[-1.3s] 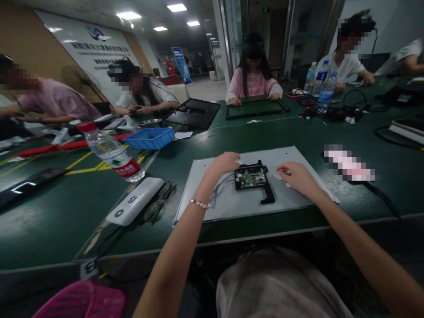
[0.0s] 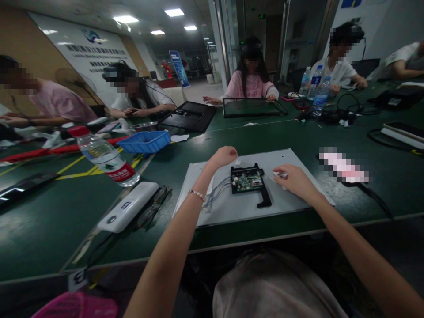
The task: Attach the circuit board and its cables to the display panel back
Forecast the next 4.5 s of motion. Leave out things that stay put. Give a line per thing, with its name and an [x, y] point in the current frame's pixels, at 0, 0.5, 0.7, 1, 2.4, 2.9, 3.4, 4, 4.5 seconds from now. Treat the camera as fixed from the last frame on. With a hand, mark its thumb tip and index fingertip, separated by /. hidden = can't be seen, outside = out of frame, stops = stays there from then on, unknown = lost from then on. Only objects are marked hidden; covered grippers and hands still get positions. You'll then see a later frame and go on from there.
left hand: [235, 157]/[238, 157] [239, 194]/[239, 163] stops
right hand: [275, 178]/[273, 173] [276, 180]/[269, 175] [276, 178]/[269, 173] [251, 163]/[246, 161] [238, 168]/[236, 169] [238, 168]/[238, 170] [240, 169]/[235, 170] [240, 164]/[238, 165] [240, 168]/[235, 168]

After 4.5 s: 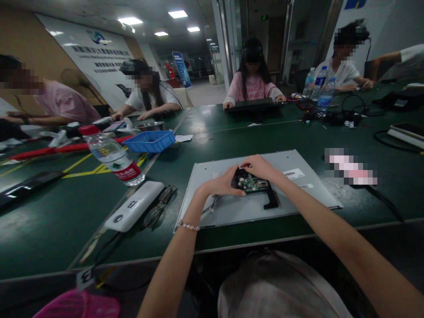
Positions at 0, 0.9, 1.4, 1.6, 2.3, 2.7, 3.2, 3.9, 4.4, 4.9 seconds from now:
small white cable connector: [240, 167] [240, 166] [240, 166] [241, 165] [242, 165] [240, 164] [240, 165] [245, 160] stops
left hand: [245, 196]/[244, 165] [245, 196]/[244, 164] [245, 196]/[244, 164] [245, 196]/[241, 164] [243, 177]/[238, 159] [244, 165]/[242, 160] [240, 167]/[242, 166] [246, 157]/[247, 158] [246, 174]/[244, 159] [245, 192]/[243, 166]
right hand: [246, 167]/[240, 168] [244, 170]/[239, 171] [246, 167]/[239, 168] [249, 163]/[242, 164] [281, 178]/[280, 179] [282, 179]/[278, 179] [282, 178]/[279, 178] [281, 178]/[278, 174] [283, 175]/[281, 177] [267, 160]/[264, 160]

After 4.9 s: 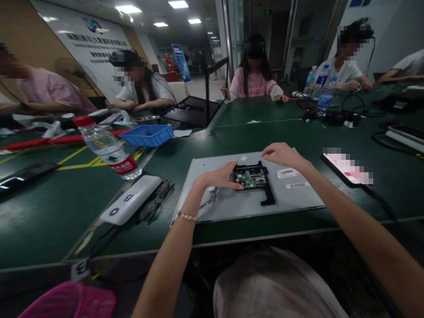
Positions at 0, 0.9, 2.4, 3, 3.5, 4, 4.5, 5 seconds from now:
small white cable connector: [244, 158] [244, 158] [244, 158] [266, 157] [268, 159] [268, 159] [269, 159] [250, 158]
right hand: [265, 157]/[263, 158] [263, 152]/[264, 155] [276, 165]/[273, 163] [267, 157]/[268, 159] [274, 164]/[272, 163] [285, 176]/[282, 177] [271, 161]/[271, 162] [252, 158]/[253, 160]

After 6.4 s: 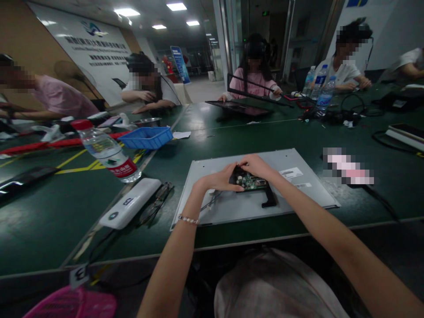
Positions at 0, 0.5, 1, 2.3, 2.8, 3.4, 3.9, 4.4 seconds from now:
small white cable connector: [238, 165] [238, 165] [262, 159] [263, 159] [265, 158] [239, 164] stops
right hand: [243, 167]/[239, 170] [242, 167]/[239, 170] [266, 159]/[262, 160] [277, 166]/[273, 163] [265, 159]/[266, 160] [243, 165]/[242, 168] stops

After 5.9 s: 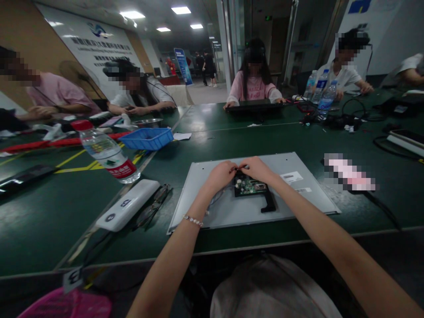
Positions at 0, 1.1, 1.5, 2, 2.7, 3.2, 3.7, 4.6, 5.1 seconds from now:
white flat ribbon cable: [286, 178] [286, 178] [286, 178] [286, 179] [283, 179] [275, 182] [273, 184] stops
left hand: [234, 171]/[238, 171] [235, 173]/[238, 164] [234, 173]/[237, 162] [231, 167]/[233, 162] [230, 168]/[232, 164] [240, 170]/[245, 166] [245, 174]/[252, 169] [264, 184]/[272, 182] [265, 188]/[272, 187]
right hand: [242, 170]/[238, 170] [242, 167]/[239, 169] [244, 169]/[239, 170] [285, 178]/[280, 176] [290, 184]/[283, 181] [276, 179]/[269, 179] [276, 183]/[269, 181] [276, 183]/[268, 173] [275, 183]/[269, 181]

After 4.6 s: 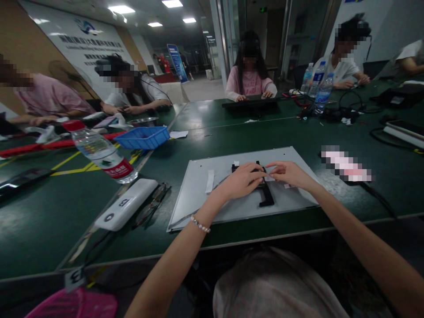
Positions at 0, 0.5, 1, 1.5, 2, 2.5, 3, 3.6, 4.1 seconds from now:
small white cable connector: [237, 163] [237, 163] [237, 163] [237, 163] [237, 163] [241, 160] [245, 160] stops
left hand: [261, 179]/[269, 177] [263, 183]/[269, 182] [263, 185]/[268, 183] [253, 168]/[258, 165] [236, 164]/[238, 159] [238, 160]/[243, 159] [243, 156]/[247, 154] [240, 189]/[237, 159] [239, 193]/[235, 161]
right hand: [273, 177]/[265, 169] [273, 178]/[266, 176] [275, 179]/[269, 182] [276, 176]/[271, 177] [276, 175]/[271, 174] [270, 179]/[267, 178] [279, 172]/[277, 173] [251, 161]/[249, 159] [248, 159]/[250, 163]

